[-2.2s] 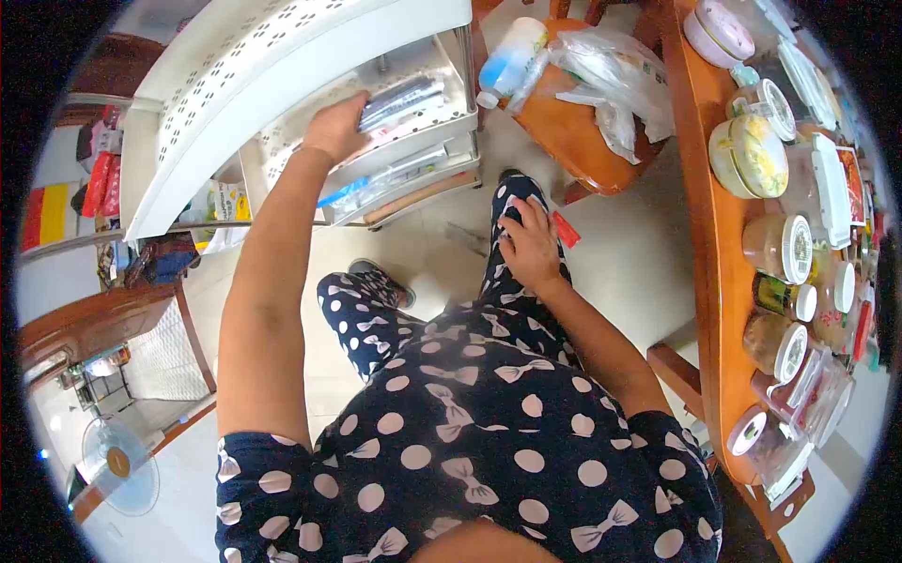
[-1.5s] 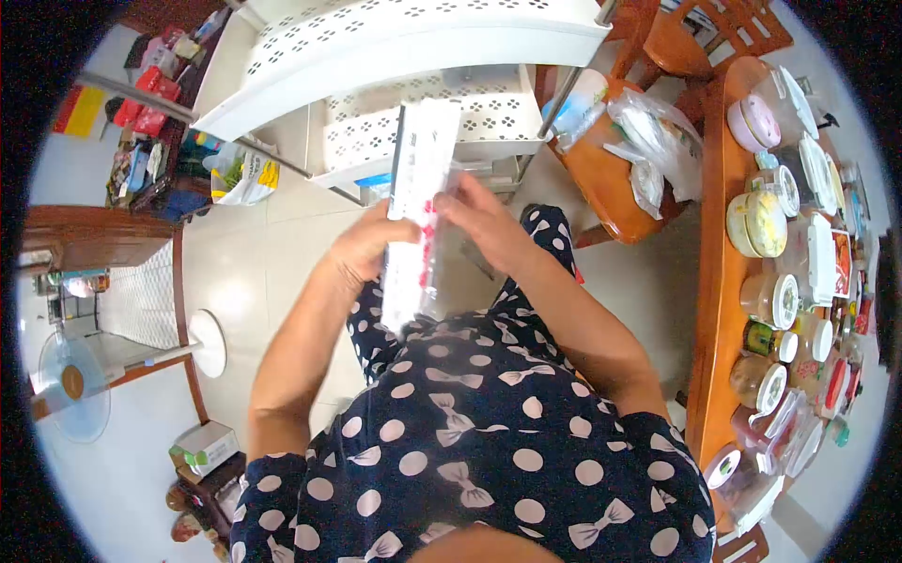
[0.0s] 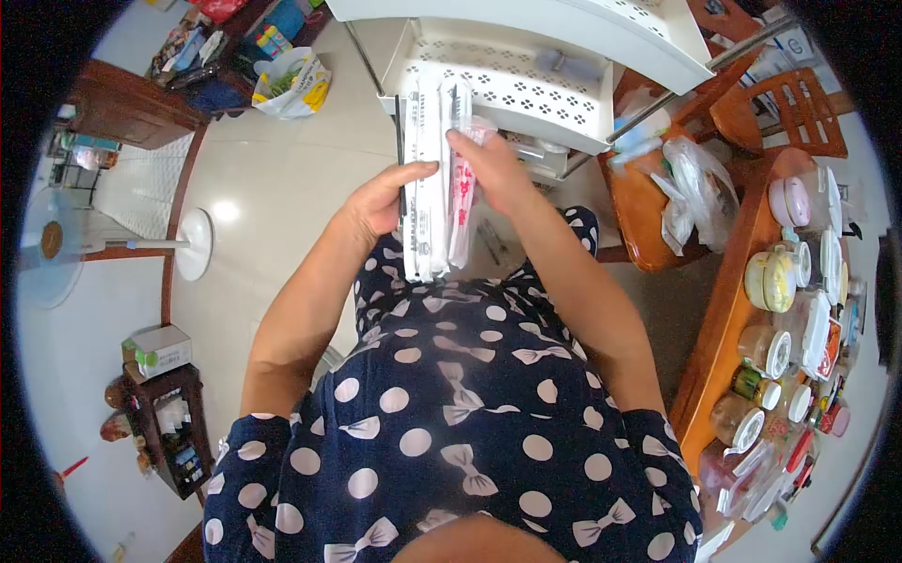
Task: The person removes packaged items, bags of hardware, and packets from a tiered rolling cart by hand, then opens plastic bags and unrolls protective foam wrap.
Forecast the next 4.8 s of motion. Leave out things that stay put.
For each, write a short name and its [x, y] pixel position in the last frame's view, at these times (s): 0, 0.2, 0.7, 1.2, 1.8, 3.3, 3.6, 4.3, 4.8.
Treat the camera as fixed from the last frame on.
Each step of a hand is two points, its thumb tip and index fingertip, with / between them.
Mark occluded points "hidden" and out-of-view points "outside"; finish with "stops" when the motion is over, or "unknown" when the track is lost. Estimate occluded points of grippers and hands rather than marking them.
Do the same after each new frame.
bundle of wrapped straws: [428, 180] [421, 184] [406, 181] [400, 183] [415, 177] [404, 170] [391, 164] [406, 145] [379, 143]
clear packet with red print: [464, 194] [450, 203] [443, 183] [460, 186] [442, 152] [426, 133] [424, 125] hidden hidden
translucent bluish plastic bag: [567, 65] [567, 65] [567, 65] [567, 65] [567, 65] [493, 140] [457, 161] [441, 206] [442, 188]
left hand: [431, 168]/[451, 171] [422, 192]/[440, 179] [410, 188]/[430, 179] [405, 195]/[423, 177] [436, 204]/[441, 188] [424, 187]/[435, 156] [423, 186]/[424, 159] [411, 189]/[394, 148] [399, 184]/[381, 146]
right hand: [451, 139]/[440, 134] [432, 150]/[420, 144] [449, 122]/[422, 136] [479, 118]/[457, 139] [460, 99]/[468, 95] [512, 137]/[496, 121] [492, 168]/[472, 144] [452, 211]/[450, 196] [467, 192]/[462, 178]

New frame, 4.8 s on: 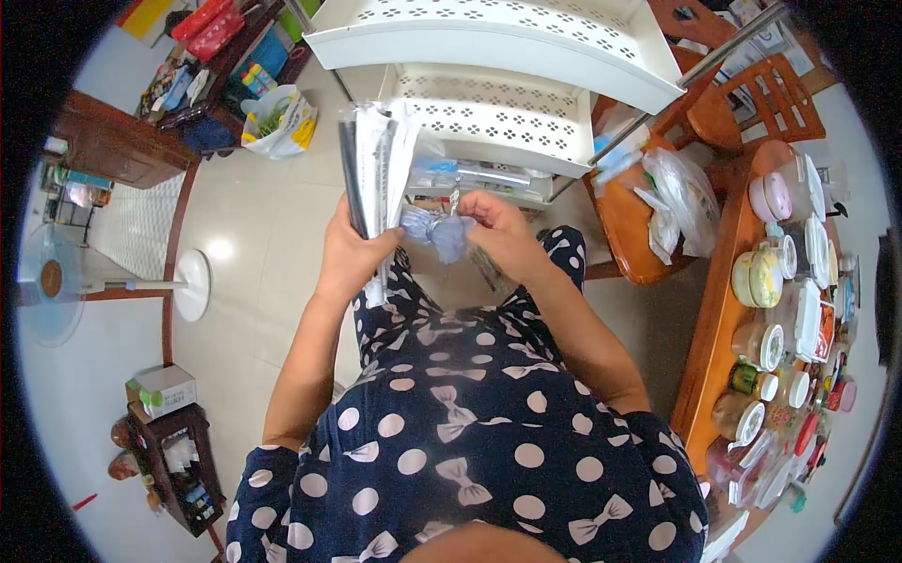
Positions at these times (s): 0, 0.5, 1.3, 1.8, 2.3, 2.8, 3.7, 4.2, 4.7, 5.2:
bundle of wrapped straws: [375, 190] [414, 176] [436, 108] [429, 110] stops
translucent bluish plastic bag: [437, 229] [477, 234] [511, 226] [495, 218] [469, 221] [473, 224] [463, 210] [462, 225] [462, 232] [457, 215]
left hand: [397, 229]/[377, 192] [418, 205]/[410, 173] [461, 105]/[420, 68] [485, 224]/[487, 206] [461, 224]/[458, 216] [462, 227]/[460, 207] [450, 226]/[449, 212] [437, 207]/[437, 205] [455, 237]/[454, 225] [439, 230]/[440, 226]
right hand: [460, 231]/[455, 218] [493, 240]/[491, 227] [525, 236]/[526, 224] [506, 222]/[506, 209] [482, 230]/[479, 213] [483, 226]/[483, 216] [480, 223]/[481, 215] [469, 236]/[474, 223] [467, 231]/[472, 218] [493, 231]/[488, 211]

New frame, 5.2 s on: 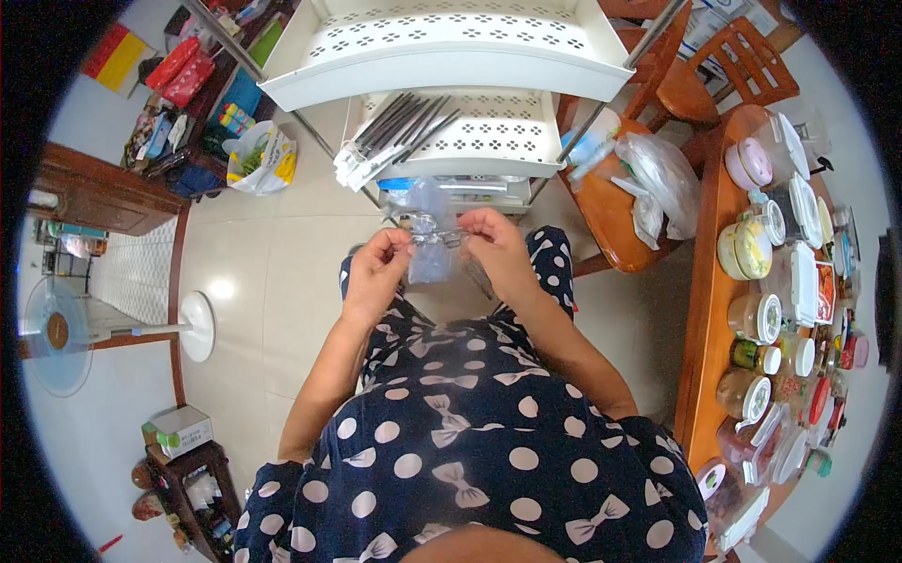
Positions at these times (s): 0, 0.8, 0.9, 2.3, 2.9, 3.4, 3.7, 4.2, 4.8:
translucent bluish plastic bag: [428, 234] [389, 216] [400, 220] [379, 214] [408, 218] [416, 233] [444, 250] [445, 265] [421, 246]
left hand: [413, 251]/[414, 246] [390, 239]/[387, 228] [396, 244]/[393, 233] [357, 209]/[360, 200] [343, 227]/[351, 226] [355, 251]/[358, 255] [400, 249]/[400, 229] [407, 236]/[412, 230] [389, 229]/[393, 220]
right hand: [466, 244]/[458, 225] [449, 246]/[443, 251] [451, 235]/[441, 239] [480, 223]/[480, 219] [534, 186]/[527, 187] [531, 179]/[521, 183] [478, 192]/[472, 194] [469, 209]/[478, 194] [442, 245]/[443, 238]

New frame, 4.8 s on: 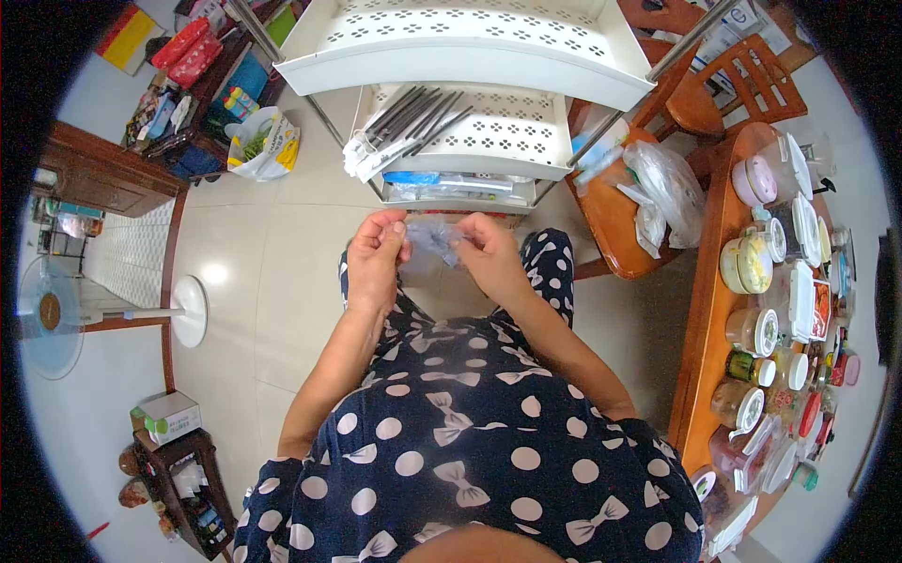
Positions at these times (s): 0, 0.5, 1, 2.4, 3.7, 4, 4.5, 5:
bundle of wrapped straws: [403, 128] [403, 128] [403, 128] [403, 128] [368, 144] [368, 147] [406, 120] [379, 150]
translucent bluish plastic bag: [431, 242] [456, 228] [473, 234] [419, 262] [400, 261] [394, 252] [404, 258] [422, 263]
left hand: [401, 223]/[404, 214] [427, 247]/[427, 232] [420, 250]/[424, 239] [370, 243]/[369, 231] [355, 264]/[368, 247] [351, 257]/[364, 241] [358, 264]/[372, 248] [378, 270]/[389, 243]
right hand: [452, 242]/[453, 235] [445, 256]/[448, 250] [437, 275]/[438, 270] [445, 296]/[446, 290] [401, 143]/[361, 114] [388, 133]/[376, 122] [440, 127]/[427, 104] [395, 189]/[395, 144]

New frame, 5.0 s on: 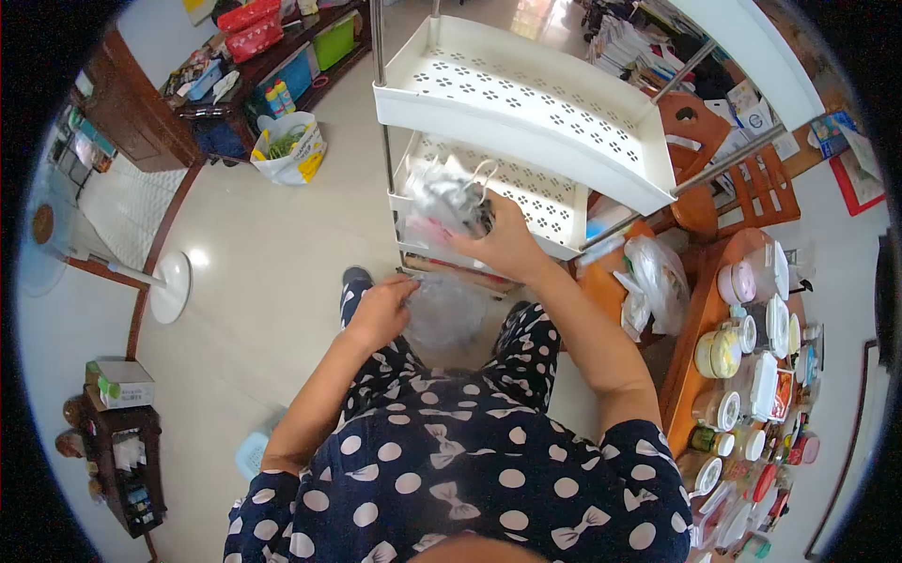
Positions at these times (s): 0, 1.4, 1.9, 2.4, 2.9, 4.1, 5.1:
bundle of wrapped straws: [454, 204] [422, 280] [421, 287] [448, 287] [446, 287] [357, 305] [334, 323]
translucent bluish plastic bag: [444, 310] [447, 305] [437, 312] [446, 291] [445, 292] [356, 306] [333, 323]
clear-wrapped slim utensil packets: hidden hidden hidden hidden hidden [438, 315] [463, 333]
left hand: [402, 306]/[417, 285] [434, 300]/[424, 280] [432, 303]/[424, 285] [422, 302]/[423, 262] [427, 300]/[435, 260] [334, 304]/[338, 295] [316, 345]/[318, 334]
right hand: [454, 241]/[461, 201] [423, 319]/[435, 265] [444, 304]/[447, 275] [469, 270]/[462, 261] [459, 301]/[459, 277] [456, 320]/[458, 317] [462, 332]/[476, 331]

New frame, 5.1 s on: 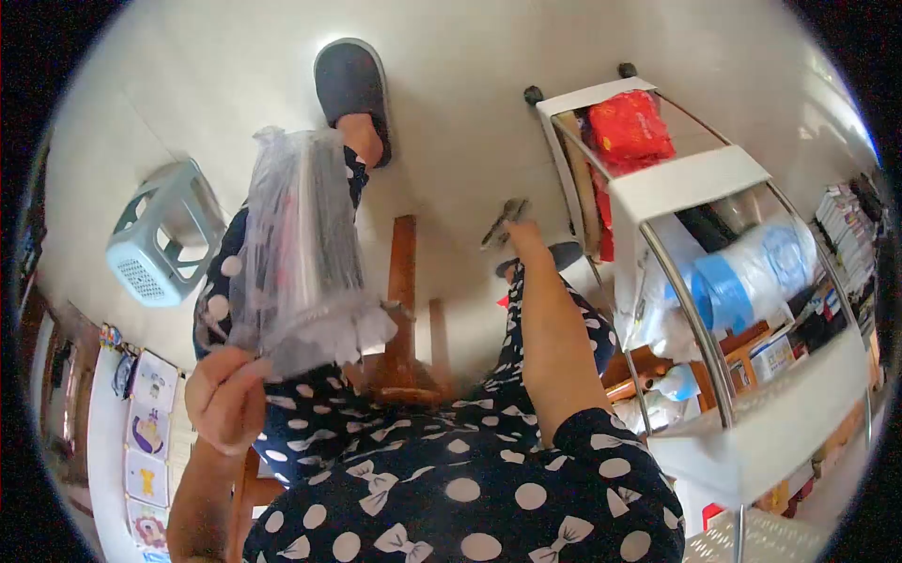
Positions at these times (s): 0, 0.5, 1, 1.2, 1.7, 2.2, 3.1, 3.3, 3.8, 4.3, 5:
bundle of wrapped straws: [303, 246] [306, 239] [302, 326] [329, 367] [464, 512] [529, 523] hidden hidden hidden hidden hidden
translucent bluish plastic bag: [300, 260] [303, 251] [299, 320] [319, 359] [459, 512] [526, 524] [512, 554] [511, 560] outside outside outside
clear-wrapped slim utensil packets: [503, 224] [482, 194] [482, 238] [491, 358] [513, 509] [593, 542] [574, 562] outside outside outside outside
left hand: [249, 372]/[257, 366] [255, 378]/[258, 370] [258, 370]/[261, 366] [305, 375]/[305, 355] [453, 524]/[441, 501] [531, 545]/[524, 525] outside/[548, 551] outside/[545, 562] outside outside outside
right hand: [503, 224]/[518, 229] [490, 176]/[501, 176] [514, 213]/[504, 201] [531, 333]/[521, 319] [569, 530]/[561, 518] outside [540, 560]/[552, 552] outside outside outside outside

